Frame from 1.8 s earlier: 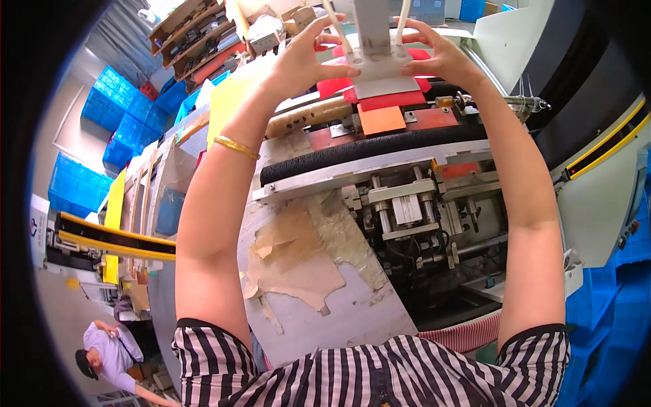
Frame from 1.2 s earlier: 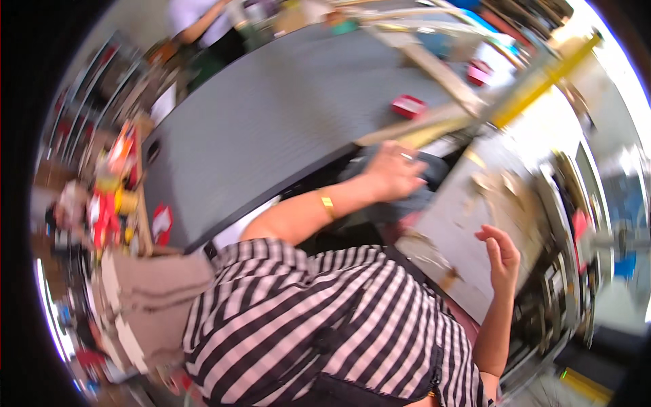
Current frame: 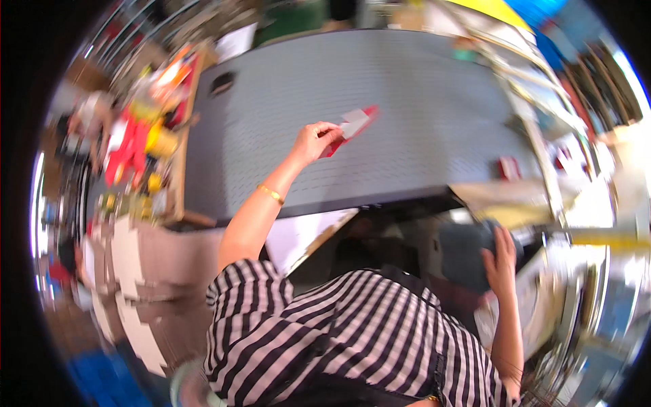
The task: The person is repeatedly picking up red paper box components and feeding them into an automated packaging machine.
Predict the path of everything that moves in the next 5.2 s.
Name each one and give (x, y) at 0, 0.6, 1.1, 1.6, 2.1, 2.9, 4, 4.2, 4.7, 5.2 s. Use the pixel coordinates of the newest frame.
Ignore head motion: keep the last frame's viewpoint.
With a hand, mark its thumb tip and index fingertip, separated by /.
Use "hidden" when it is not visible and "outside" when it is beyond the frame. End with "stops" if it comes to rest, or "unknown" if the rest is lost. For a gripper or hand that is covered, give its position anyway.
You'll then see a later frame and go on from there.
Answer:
red and white paper box blank: (349, 128) (527, 354) (564, 335) (579, 329) (579, 329) (579, 329) (579, 329) (579, 329) hidden hidden
red and white paper box blank: hidden hidden hidden hidden (220, 204) (208, 172) outside (578, 401) (596, 362) (607, 346)
left hand: (340, 132)/(339, 132) (542, 369)/(549, 366) (582, 344)/(597, 338) (591, 342)/(612, 328) (488, 238)/(493, 216) (207, 189)/(202, 183) (547, 373)/(554, 369) (555, 359)/(568, 354) (598, 345)/(618, 338) (518, 234)/(529, 216)
right hand: (489, 250)/(499, 229) (525, 382)/(547, 360) (575, 369)/(585, 358) (583, 390)/(586, 379) (521, 293)/(526, 281) (524, 247)/(520, 253) (530, 378)/(548, 359) (546, 378)/(574, 370) (596, 361)/(610, 357) (531, 357)/(531, 348)

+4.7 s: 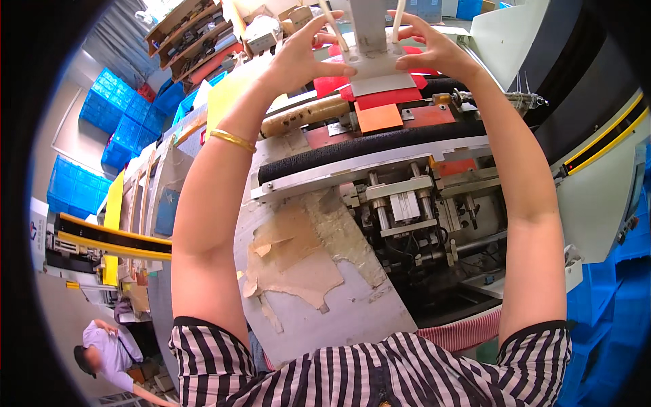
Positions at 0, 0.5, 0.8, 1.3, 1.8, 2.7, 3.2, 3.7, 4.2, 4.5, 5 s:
red and white paper box blank: (378, 77) (297, 106) (297, 106) (297, 106) (297, 106) (297, 106) hidden hidden hidden hidden hidden
red and white paper box blank: hidden outside outside outside (200, 404) (347, 288) (378, 78) (286, 131) hidden hidden hidden
red and white paper box blank: hidden hidden hidden hidden hidden hidden hidden outside outside outside (193, 379)
left hand: (355, 79)/(344, 21) (227, 299)/(210, 289) (248, 342)/(235, 333) outside (215, 389)/(216, 387) (323, 279)/(322, 245) (353, 73)/(340, 16) (211, 281)/(220, 292) outside outside (201, 369)/(202, 366)
right hand: (397, 62)/(392, 17) (337, 289)/(328, 284) (238, 301)/(230, 294) (216, 326)/(218, 322) (233, 350)/(228, 347) (381, 264)/(380, 202) (400, 54)/(397, 15) (319, 328)/(304, 319) (229, 368)/(230, 358) (235, 376)/(233, 371) (231, 347)/(221, 341)

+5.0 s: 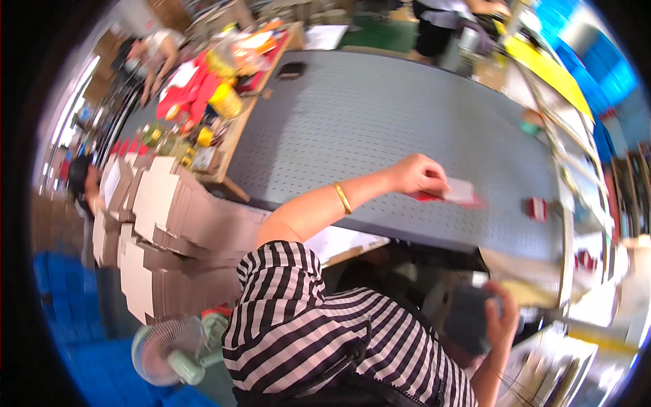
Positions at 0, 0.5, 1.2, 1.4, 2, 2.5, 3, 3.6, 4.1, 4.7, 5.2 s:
red and white paper box blank: (454, 192) outside outside outside outside outside outside outside outside hidden hidden
left hand: (445, 191)/(442, 186) outside outside unknown
right hand: (485, 304)/(492, 285) outside outside unknown

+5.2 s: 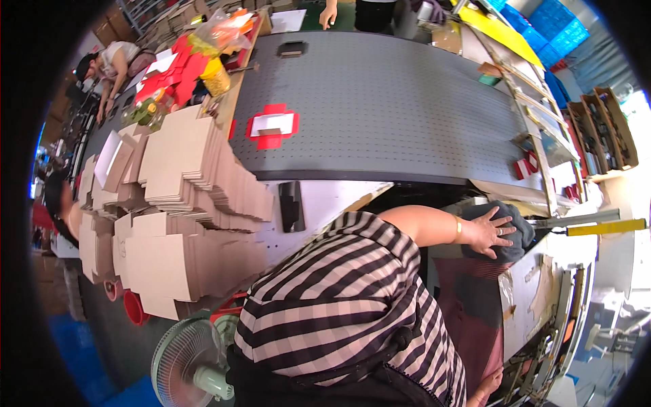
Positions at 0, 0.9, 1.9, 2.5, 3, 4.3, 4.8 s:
red and white paper box blank: (273, 125) (300, 123) (564, 347) (587, 338) (601, 323) stops
red and white paper box blank: (233, 129) (233, 129) (233, 129) (233, 129) (233, 129) (466, 156) (534, 320)
left hand: (495, 257)/(509, 243) (306, 129)/(303, 130) (559, 330)/(562, 328) (590, 329)/(604, 319) (568, 304)/(572, 301) (472, 149)/(468, 148) (557, 320)/(560, 317)
right hand: (502, 367)/(495, 371) (503, 369)/(499, 372) (540, 344)/(553, 327) (585, 346)/(593, 345) (552, 334)/(551, 328) (508, 238)/(511, 225) (532, 332)/(542, 320)

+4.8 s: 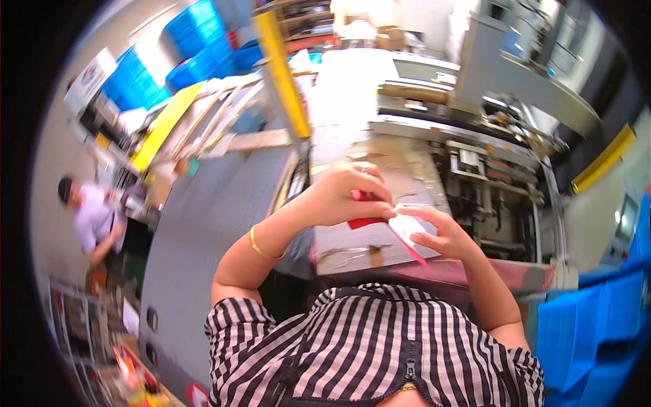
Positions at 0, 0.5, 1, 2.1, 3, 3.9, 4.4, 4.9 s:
red and white paper box blank: (397, 226) (457, 159) (487, 80) hidden hidden hidden hidden hidden
red and white paper box blank: (197, 395) hidden hidden (202, 370) (361, 212) (471, 103) (472, 77) hidden
left hand: (387, 217)/(386, 205) (434, 174)/(444, 144) (467, 79)/(464, 45) (213, 375)/(207, 375) (367, 206)/(365, 199) (460, 93)/(453, 69) (437, 116)/(436, 95) (209, 311)/(209, 310)
right hand: (410, 238)/(402, 211) (465, 177)/(475, 133) (487, 84)/(493, 61) (254, 282)/(244, 278) (387, 227)/(380, 200) (484, 103)/(481, 87) (477, 129)/(468, 129) (319, 251)/(315, 251)

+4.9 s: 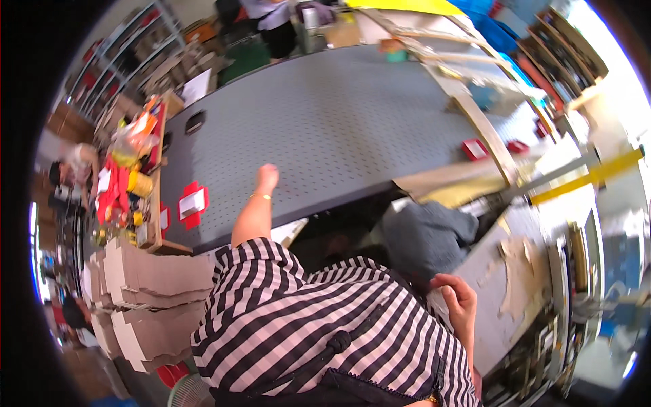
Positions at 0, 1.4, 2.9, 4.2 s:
red and white paper box blank: (192, 203) (507, 341) (608, 301) hidden
red and white paper box blank: (164, 219) (164, 219) (164, 219) (391, 162)
left hand: (274, 169)/(274, 168) (514, 340)/(524, 331) (509, 225)/(494, 223) (364, 159)/(359, 160)
right hand: (444, 286)/(438, 278) (489, 351)/(506, 333) (504, 330)/(498, 332) (454, 257)/(457, 240)

